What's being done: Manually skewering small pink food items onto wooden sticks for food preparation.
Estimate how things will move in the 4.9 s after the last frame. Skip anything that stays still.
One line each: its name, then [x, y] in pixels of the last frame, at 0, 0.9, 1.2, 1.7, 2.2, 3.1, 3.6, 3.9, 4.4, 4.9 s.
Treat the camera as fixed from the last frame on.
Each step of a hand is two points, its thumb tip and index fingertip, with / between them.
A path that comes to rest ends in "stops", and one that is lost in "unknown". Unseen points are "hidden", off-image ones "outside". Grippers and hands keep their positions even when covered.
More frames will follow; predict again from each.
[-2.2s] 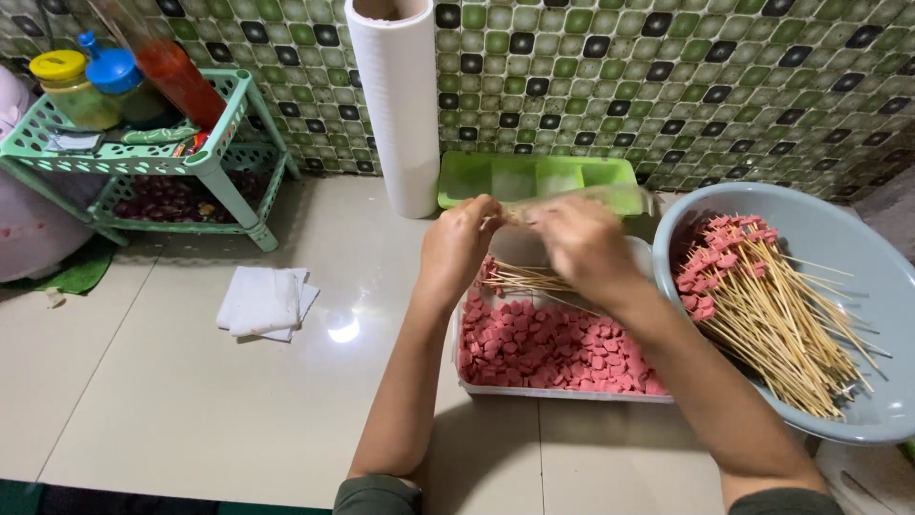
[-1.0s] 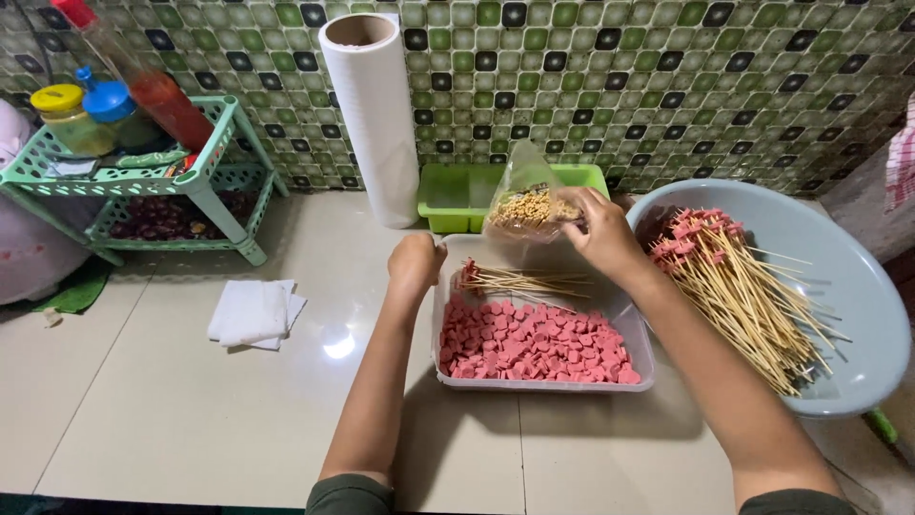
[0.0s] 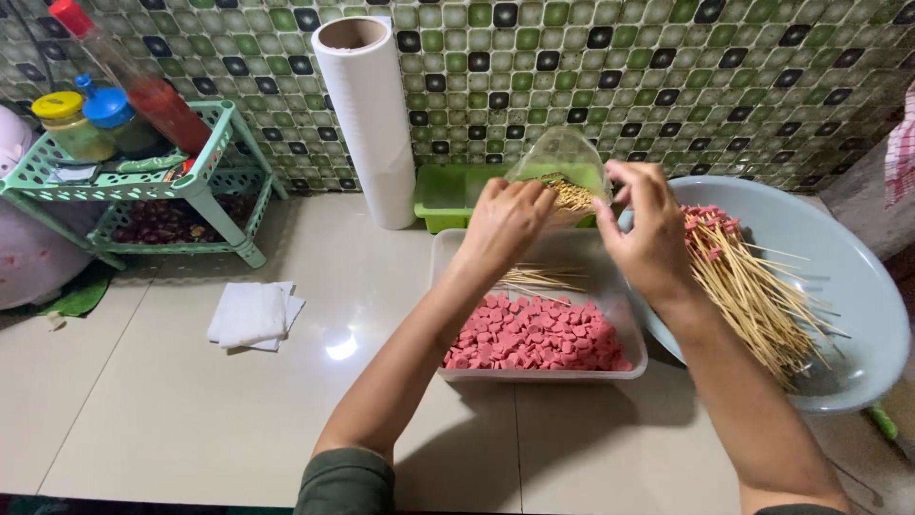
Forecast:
clear plastic bag of wooden skewers: [560, 192] [547, 183] [534, 191] [534, 201] stops
wooden skewer: hidden hidden hidden hidden hidden [644, 255] [633, 293] [638, 297] [656, 281] [632, 287]
left hand: [541, 206]/[542, 206] [525, 217]/[529, 198] [513, 234]/[514, 207] [513, 231]/[518, 215] [432, 273]/[418, 289] [522, 294]/[521, 297] [508, 309]/[511, 319] [535, 335]/[515, 330] [549, 262]/[546, 268] [537, 262]/[544, 257]
right hand: [598, 201]/[607, 167] [543, 211]/[534, 208] [544, 223]/[538, 223] [540, 209]/[547, 212] [544, 200]/[541, 203] [772, 253]/[792, 232] [666, 304]/[635, 290] [679, 309]/[647, 296] [683, 294]/[651, 273] [663, 300]/[625, 277]

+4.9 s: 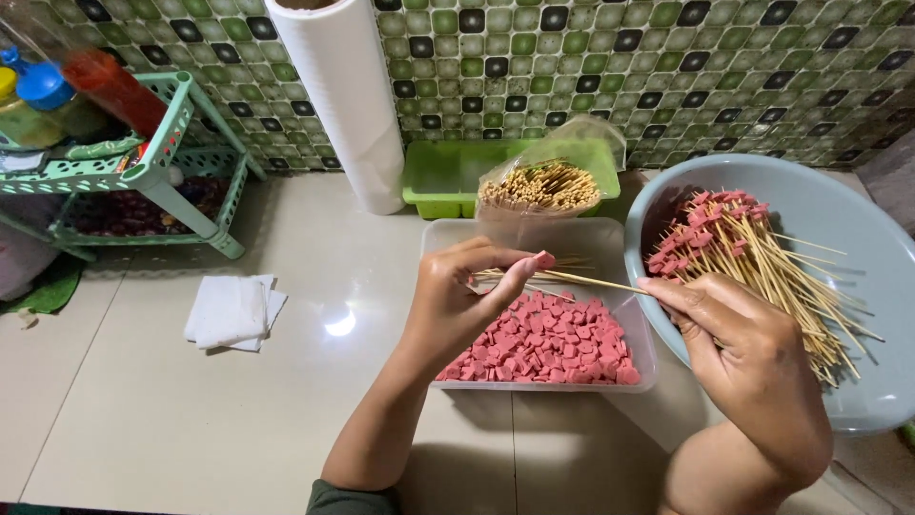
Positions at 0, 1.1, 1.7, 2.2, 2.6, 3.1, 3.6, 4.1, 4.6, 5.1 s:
wooden skewer: [646, 292] [642, 308] [568, 257] hidden hidden hidden hidden hidden hidden hidden
wooden skewer: hidden hidden hidden hidden hidden [648, 321] [627, 324] [687, 318] [669, 317] [665, 293]
small pink food piece: [545, 260] [543, 294] hidden hidden hidden hidden hidden hidden hidden hidden
left hand: [534, 266]/[543, 259] [545, 309]/[540, 288] [455, 288]/[424, 235] [454, 289]/[430, 233] [488, 294]/[479, 247] [538, 316]/[524, 229] [554, 325]/[560, 335] [547, 349]/[544, 345] [540, 346]/[544, 341] [547, 300]/[557, 263]
right hand: [681, 307]/[639, 282] [662, 326]/[623, 292] [549, 260]/[540, 265] [554, 212]/[545, 203] [549, 191]/[550, 184] [803, 346]/[797, 339] [629, 352]/[597, 310] [721, 336]/[685, 313] [694, 333]/[667, 316] [726, 319]/[672, 286]

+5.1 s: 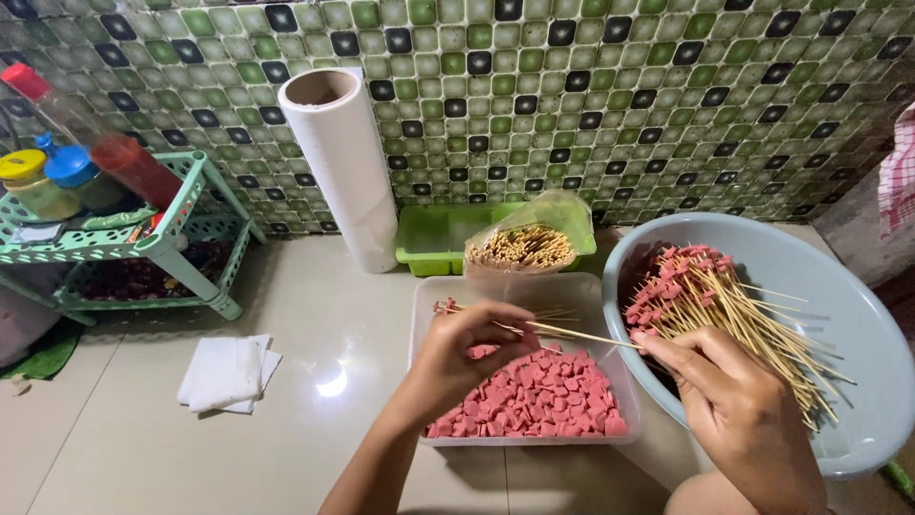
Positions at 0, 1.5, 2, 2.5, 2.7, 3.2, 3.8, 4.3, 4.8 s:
wooden skewer: [632, 345] [578, 343] hidden hidden hidden hidden hidden hidden hidden
wooden skewer: hidden hidden hidden hidden hidden [641, 332] [587, 360] [632, 360] [635, 364]
small pink food piece: [529, 335] [502, 353] hidden hidden hidden hidden hidden hidden hidden
left hand: [525, 355]/[532, 320] [468, 352]/[449, 298] [464, 363]/[445, 301] [465, 363]/[472, 324] [462, 362]/[471, 325] [481, 353]/[498, 293] [517, 368]/[504, 368] [485, 394]/[492, 404] [484, 366]/[491, 385]
right hand: [689, 368]/[637, 338] [587, 346]/[580, 345] [511, 302]/[506, 300] [548, 255]/[550, 256] [549, 249]/[546, 251] [789, 349]/[778, 353] [617, 374]/[570, 348] [679, 376]/[632, 352] [675, 376]/[635, 356]

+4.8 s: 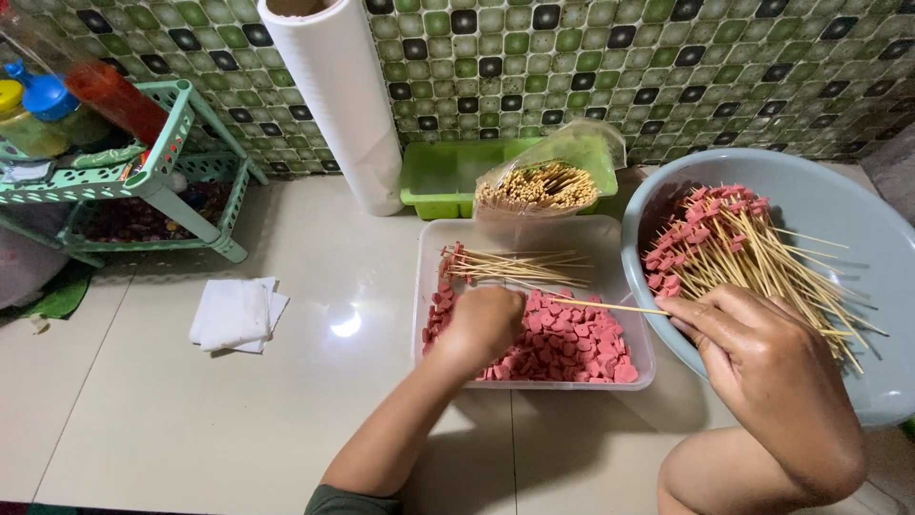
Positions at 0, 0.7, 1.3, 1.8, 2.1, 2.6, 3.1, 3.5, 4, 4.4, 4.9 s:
wooden skewer: [658, 312] [639, 301] [634, 315] [572, 297] [535, 254] hidden hidden hidden hidden hidden hidden
wooden skewer: hidden hidden hidden hidden hidden hidden hidden hidden [643, 203] [685, 305] [626, 314]
small pink food piece: hidden [526, 282] [529, 301] [490, 316] hidden hidden hidden hidden hidden hidden hidden
left hand: [495, 311]/[502, 330] [522, 295]/[535, 274] [531, 318]/[524, 296] [462, 310]/[447, 269] [449, 311]/[432, 268] [459, 312]/[448, 280] [474, 325]/[469, 293] [490, 322]/[484, 288] [499, 299]/[496, 249] [538, 308]/[551, 283] [551, 308]/[541, 308]
right hand: [701, 325]/[659, 303] [686, 320]/[636, 288] [684, 334]/[622, 296] [571, 288]/[565, 308] [527, 249]/[518, 257] [570, 188]/[550, 178] [554, 185]/[558, 179] [581, 175]/[571, 170] [731, 216]/[737, 207] [848, 306]/[853, 303] [680, 338]/[610, 306]

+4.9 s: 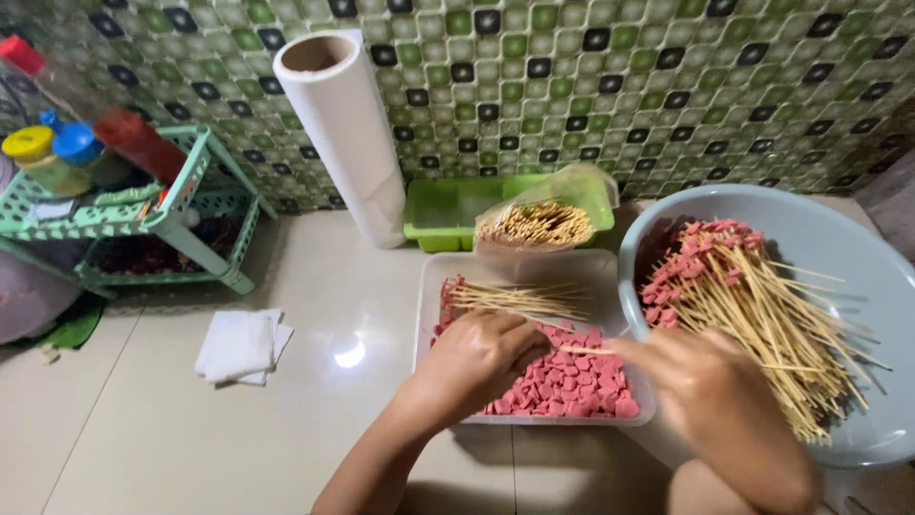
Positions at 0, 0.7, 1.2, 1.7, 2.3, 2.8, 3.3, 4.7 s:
wooden skewer: [622, 353] [667, 340] [666, 337] [673, 336] [631, 345] [624, 343] [622, 347] hidden
left hand: [548, 347]/[538, 347] [535, 379]/[540, 353] [548, 377]/[545, 361] [546, 360]/[569, 348] [509, 340]/[518, 304] [511, 349]/[517, 315] [514, 346]/[518, 318] [427, 351]/[414, 295]
right hand: [677, 379]/[607, 345] [714, 362]/[661, 327] [707, 358]/[658, 327] [713, 357]/[665, 329] [677, 356]/[628, 330] [666, 363]/[613, 326] [661, 359]/[605, 329] [533, 279]/[521, 282]

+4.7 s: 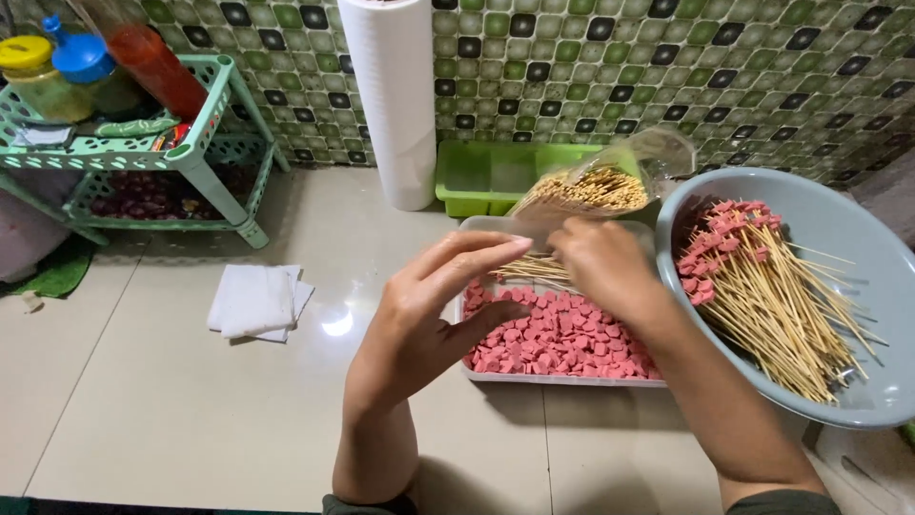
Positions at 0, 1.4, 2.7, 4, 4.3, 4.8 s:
wooden skewer: hidden [680, 313] [706, 313] [681, 303] stops
small pink food piece: hidden hidden hidden [578, 277] [587, 286] [594, 296]
left hand: [521, 307]/[522, 247] [583, 310]/[582, 304] [526, 355]/[544, 363] [568, 284]/[577, 232] [576, 291]/[588, 238] [582, 295]/[592, 243]
right hand: [567, 250]/[553, 253] [700, 297]/[691, 303] [712, 324]/[693, 311] [722, 319]/[678, 290] [712, 323]/[668, 294] [710, 325]/[667, 295]

